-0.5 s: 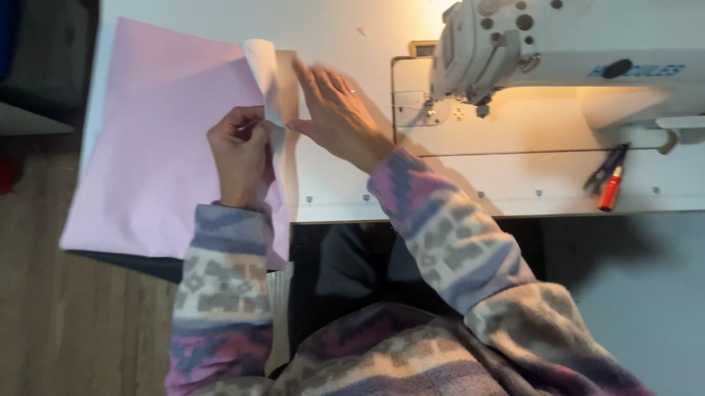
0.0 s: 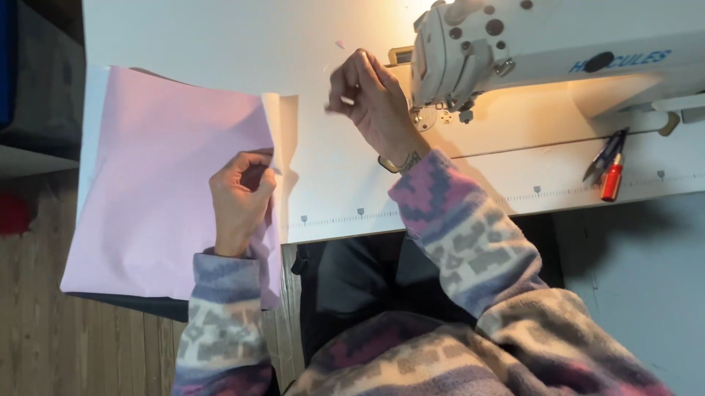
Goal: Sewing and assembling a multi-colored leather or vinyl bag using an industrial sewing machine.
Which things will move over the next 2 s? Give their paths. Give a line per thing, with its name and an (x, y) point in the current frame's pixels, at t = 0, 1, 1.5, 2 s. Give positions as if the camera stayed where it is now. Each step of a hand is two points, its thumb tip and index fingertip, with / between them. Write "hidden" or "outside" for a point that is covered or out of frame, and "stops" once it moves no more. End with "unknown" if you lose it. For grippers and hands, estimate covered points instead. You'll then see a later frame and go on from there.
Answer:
pink vinyl panel: (174, 187) (184, 104) (187, 111) (187, 111)
left hand: (270, 167)/(271, 158) (309, 43)/(304, 17) (216, 93)/(198, 63) (438, 114)/(416, 78)
right hand: (361, 56)/(358, 82) (460, 231)/(462, 218) (481, 215)/(483, 206) (468, 226)/(470, 216)

